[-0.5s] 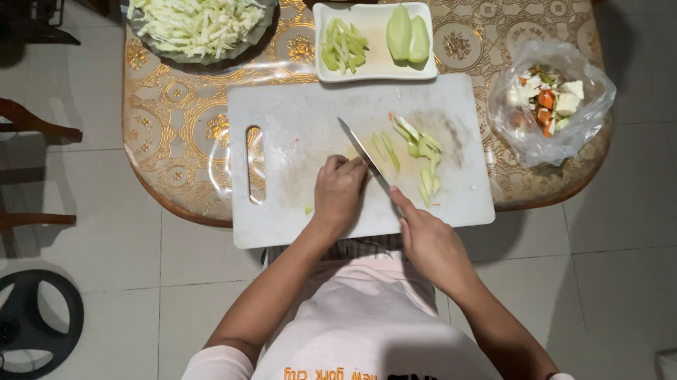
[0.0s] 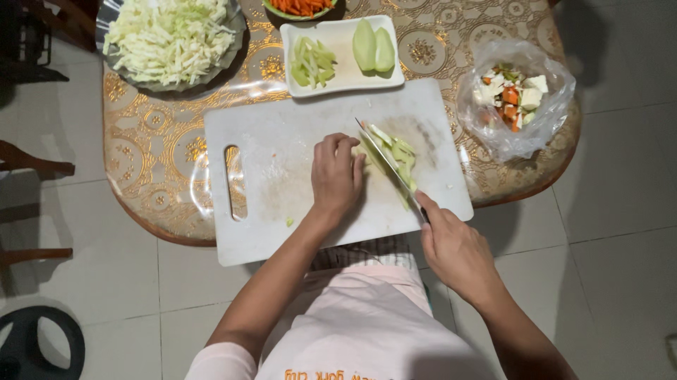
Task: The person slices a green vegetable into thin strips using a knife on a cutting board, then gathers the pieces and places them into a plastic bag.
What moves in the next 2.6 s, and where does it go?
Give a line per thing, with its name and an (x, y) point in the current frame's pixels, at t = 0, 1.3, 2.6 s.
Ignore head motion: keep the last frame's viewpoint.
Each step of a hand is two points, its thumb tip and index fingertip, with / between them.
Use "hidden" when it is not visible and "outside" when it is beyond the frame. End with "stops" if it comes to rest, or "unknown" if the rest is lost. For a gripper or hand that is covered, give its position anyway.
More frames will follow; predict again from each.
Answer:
kitchen knife: (399, 179) (446, 173) (378, 90)
bunch of green vegetable strips: (391, 155) (393, 147) (348, 75)
left hand: (362, 158)/(358, 149) (391, 174)/(381, 109) (356, 81)/(346, 46)
right hand: (427, 229)/(422, 192) (476, 200)/(467, 189) (395, 113)/(390, 108)

